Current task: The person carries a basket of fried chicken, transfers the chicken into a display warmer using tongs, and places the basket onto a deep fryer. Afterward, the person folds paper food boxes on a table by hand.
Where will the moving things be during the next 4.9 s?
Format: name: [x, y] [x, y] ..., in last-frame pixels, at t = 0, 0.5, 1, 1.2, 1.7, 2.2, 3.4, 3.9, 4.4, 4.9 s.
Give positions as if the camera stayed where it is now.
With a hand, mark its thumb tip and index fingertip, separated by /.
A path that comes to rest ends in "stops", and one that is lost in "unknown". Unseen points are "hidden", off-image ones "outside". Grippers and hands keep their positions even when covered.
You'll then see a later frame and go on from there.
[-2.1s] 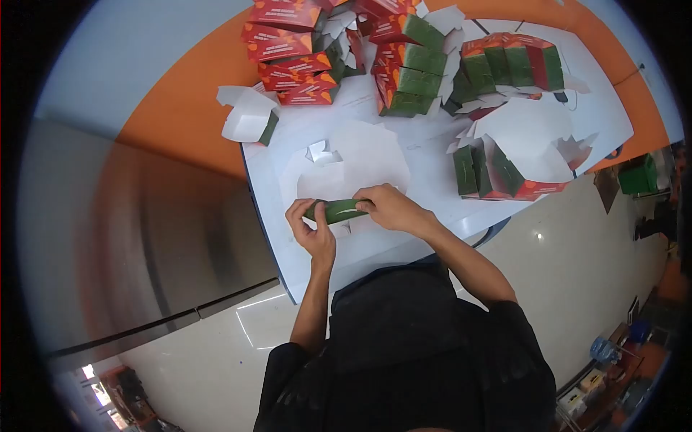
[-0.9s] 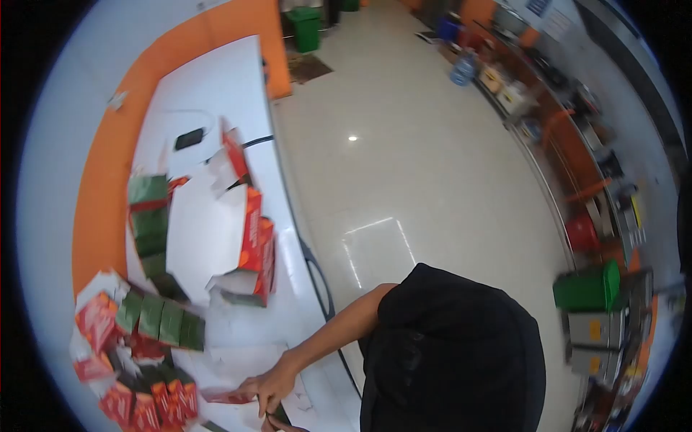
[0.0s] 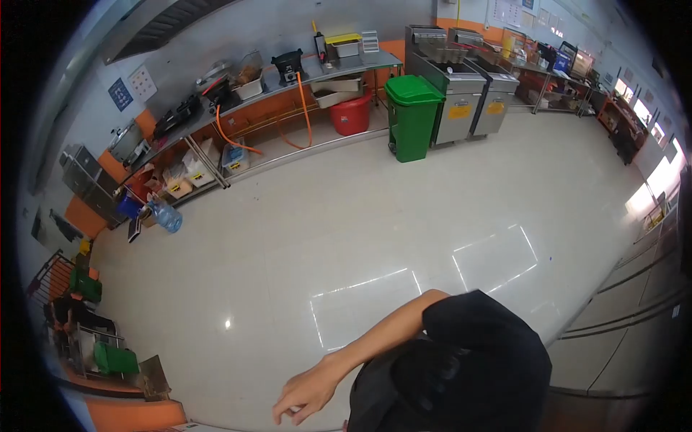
wire fry basket with red handle: [247, 71] [247, 71] [247, 71] [247, 71] [247, 71] [245, 69] [243, 61] [247, 57] [319, 46] [468, 80]
large fried chicken piece: hidden hidden hidden hidden hidden [235, 56] [233, 49] [244, 45] [320, 30] [459, 50]
chunky fried chicken piece: hidden hidden hidden hidden hidden [237, 60] [237, 51] [250, 47] [340, 37] [458, 54]
small fried chicken piece: hidden hidden hidden hidden hidden [232, 61] [232, 53] [244, 49] [315, 35] [454, 52]
oblong fried chicken piece: hidden hidden hidden hidden hidden [232, 65] [234, 55] [247, 51] [314, 39] [450, 55]
left hand: [339, 355]/[337, 353] [310, 288]/[309, 290] [260, 205]/[260, 205] [267, 185]/[268, 186] [210, 116]/[209, 118] [218, 75]/[219, 78] [230, 68]/[229, 67] [247, 63]/[245, 62] [286, 48]/[287, 46] [416, 50]/[420, 51]
right hand: [302, 422]/[304, 418] [243, 245]/[243, 249] [272, 104]/[272, 110] [328, 197]/[329, 197] [312, 161]/[315, 165] [266, 153]/[269, 157] [264, 151]/[269, 156] [283, 160]/[288, 167] [370, 131]/[376, 136] [370, 173]/[371, 180]

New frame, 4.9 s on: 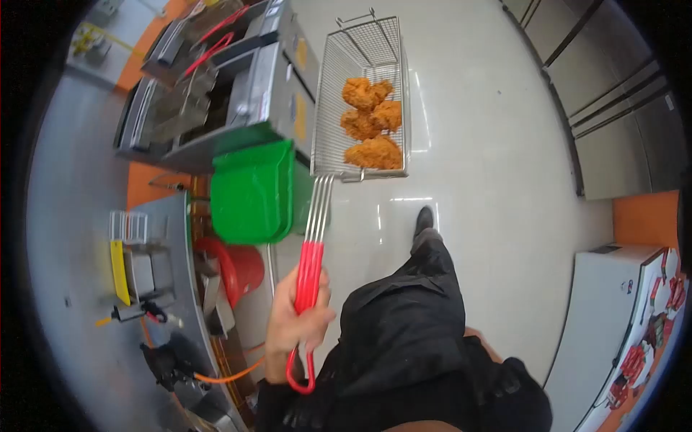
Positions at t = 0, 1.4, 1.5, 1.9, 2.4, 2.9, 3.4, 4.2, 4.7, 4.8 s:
wire fry basket with red handle: [362, 103] outside outside outside outside outside outside stops
large fried chicken piece: [358, 93] outside outside outside outside outside outside outside stops
round fried chicken piece: [381, 91] outside outside outside outside outside outside outside stops
chunky fried chicken piece: [387, 114] outside outside outside outside outside outside outside stops
small fried chicken piece: [359, 123] outside outside outside outside outside outside stops
oblong fried chicken piece: [374, 153] outside outside outside outside outside outside stops
left hand: [339, 311]/[323, 279] outside outside outside outside outside outside outside stops
right hand: [448, 340]/[448, 335] outside outside outside outside outside outside outside stops

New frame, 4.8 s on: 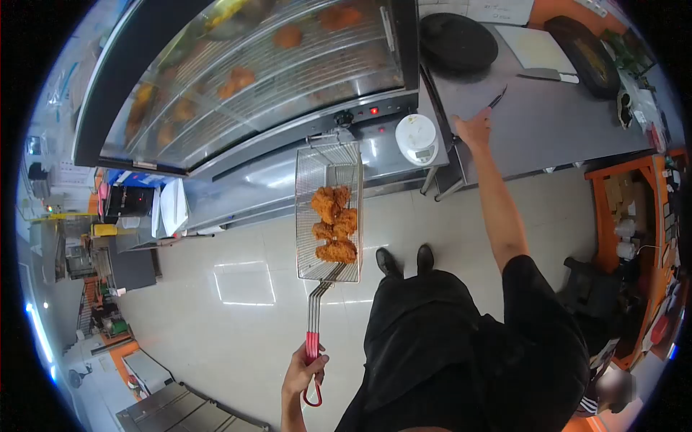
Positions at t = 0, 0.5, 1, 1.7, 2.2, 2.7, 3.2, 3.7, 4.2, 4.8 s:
black tongs: [465, 110] [461, 95] [397, 41] [247, 137] [316, 48] [287, 55] [313, 37] [361, 21] [349, 42] [320, 91]
sliding glass warmer door: [316, 63] [316, 63] [316, 63] [186, 110] [168, 129] stops
large fried chicken piece: [324, 203] [323, 204] [314, 207] [314, 210] [310, 212] [308, 213] [309, 213] [311, 212] [305, 214] [303, 214]
round fried chicken piece: [342, 195] [339, 196] [332, 198] [332, 201] [327, 201] [325, 202] [326, 202] [328, 202] [323, 204] [321, 203]
chunky fried chicken piece: [346, 221] [345, 221] [340, 222] [340, 226] [335, 228] [333, 229] [335, 228] [336, 227] [330, 228] [329, 229]
small fried chicken piece: [323, 230] [322, 230] [316, 233] [316, 235] [313, 236] stops
oblong fried chicken piece: [336, 252] [334, 252] [327, 254] [326, 257] [322, 258] stops
round fried chicken piece: [288, 37] [288, 37] [288, 37] [288, 37] [288, 37] [267, 49] [261, 55] stops
flat fried chicken piece: [341, 17] [341, 17] [341, 17] [341, 17] [341, 17] [341, 17] [341, 17] [338, 15] [304, 37] [303, 45]
right hand: [452, 119]/[492, 112] [453, 117]/[489, 102] [379, 72]/[397, 45] [266, 156]/[260, 117] [330, 82]/[362, 51] [291, 82]/[318, 56] [318, 70]/[367, 44] [356, 52]/[383, 37] [337, 52]/[377, 59] [323, 134]/[371, 101]

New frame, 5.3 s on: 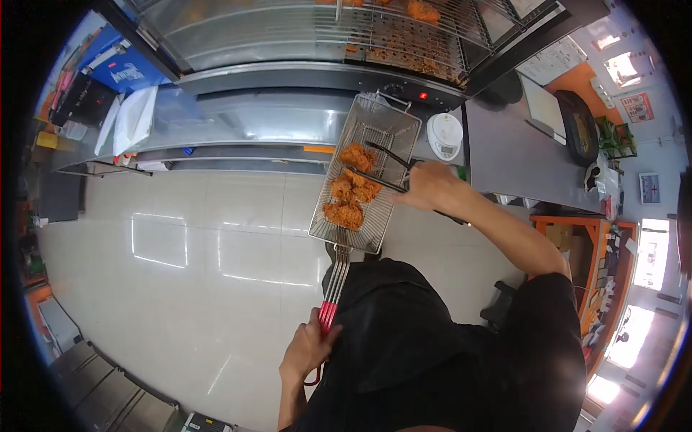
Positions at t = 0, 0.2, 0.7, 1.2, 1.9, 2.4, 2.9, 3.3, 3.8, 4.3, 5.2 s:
black tongs: [395, 173] [386, 180] [387, 180] [490, 132] [445, 8] [430, 159] [391, 147] [411, 144] [420, 139] [422, 128] [528, 56]
large fried chicken piece: [356, 158] [349, 160] [353, 156] [437, 77] outside outside stops
round fried chicken piece: hidden hidden hidden [342, 158] [357, 158] [347, 158] [358, 157] [376, 147] [378, 147] [385, 145] [485, 20]
chunky fried chicken piece: [367, 189] [363, 189] [353, 188] [354, 184] [365, 185] [359, 182] [365, 182] [381, 181] stops
small fried chicken piece: [342, 189] [340, 188] [332, 188] [333, 182] [342, 183] [337, 182] [341, 182] [357, 179] stops
oblong fried chicken piece: [344, 215] [340, 214] [331, 214] [331, 209] [340, 212] [337, 209] [340, 208] [358, 205] stops
left hand: [342, 327]/[321, 317] [344, 327]/[323, 315] [336, 323]/[316, 314] [328, 321]/[307, 311] [337, 320]/[315, 316] [334, 317]/[317, 313] [336, 315]/[318, 317] [344, 311]/[330, 314] [349, 311]/[339, 314] stops
right hand: [391, 205]/[424, 186] [380, 208]/[417, 189] [384, 202]/[417, 190] [498, 164]/[510, 177] [434, 18]/[463, 26] [445, 188]/[463, 160] [416, 151]/[412, 143] [432, 154]/[428, 149] [409, 153]/[406, 145] [424, 147]/[413, 135] [541, 87]/[554, 80]

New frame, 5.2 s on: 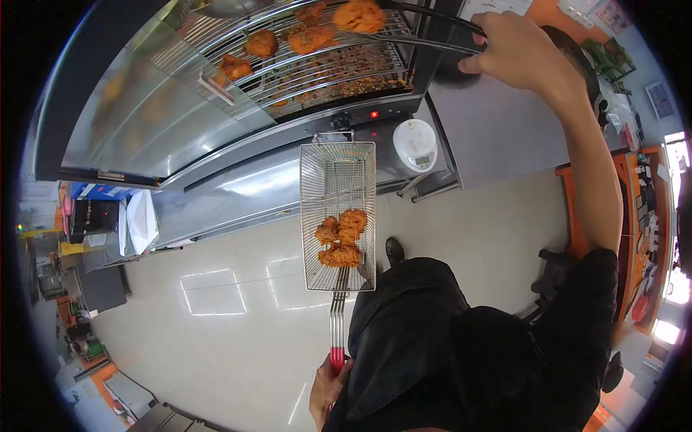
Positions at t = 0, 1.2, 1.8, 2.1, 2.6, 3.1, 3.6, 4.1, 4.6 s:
black tongs: [438, 29] [383, 173] [358, 169] [369, 193] [366, 176] [416, 21] [381, 16] [394, 37] [388, 198]
round fried chicken piece: [359, 17] hidden hidden hidden hidden [344, 4] stops
chunky fried chicken piece: [353, 224] [348, 228] [340, 236] [343, 231] [319, 193] [377, 12] outside [380, 3] [380, 3]
left hand: [351, 361]/[346, 363] [347, 359]/[340, 361] [346, 358]/[339, 362] [346, 359]/[339, 364] [348, 359]/[342, 361] [347, 361]/[340, 360] [347, 367]/[339, 361] [346, 366]/[336, 358] [339, 360]/[330, 359]
right hand: [473, 64]/[489, 43] [376, 210]/[370, 198] [371, 201]/[363, 193] [374, 210]/[363, 203] [398, 167]/[375, 149] [448, 49]/[455, 31] [378, 23]/[401, 20] [392, 71]/[432, 71] [418, 231]/[433, 191]

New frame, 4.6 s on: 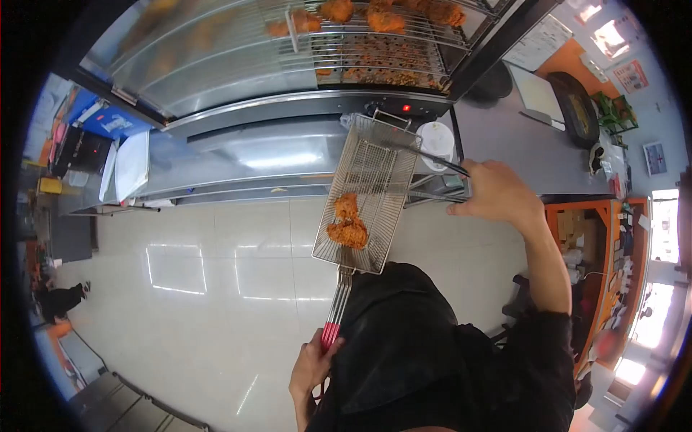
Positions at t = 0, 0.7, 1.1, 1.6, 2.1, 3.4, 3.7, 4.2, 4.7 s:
black tongs: [430, 175] [376, 191] [441, 161] [488, 66] [434, 28] [498, 71] [463, 51] [450, 29] [454, 31]
small fried chicken piece: [347, 207] [351, 203] [378, 156] [426, 8] outside [400, 2] [400, 2] [399, 2] [407, 3]
left hand: [342, 338]/[328, 338] [344, 337]/[330, 338] [342, 338]/[327, 340] [342, 338]/[329, 340] [349, 339]/[333, 344] [355, 334]/[337, 341] stops
right hand: [454, 208]/[470, 177] [399, 209]/[414, 187] [457, 178]/[477, 181] [483, 41]/[468, 74] outside/[405, 25] [502, 72]/[501, 100] [471, 71]/[495, 72] [462, 54]/[481, 50] [478, 61]/[495, 53]

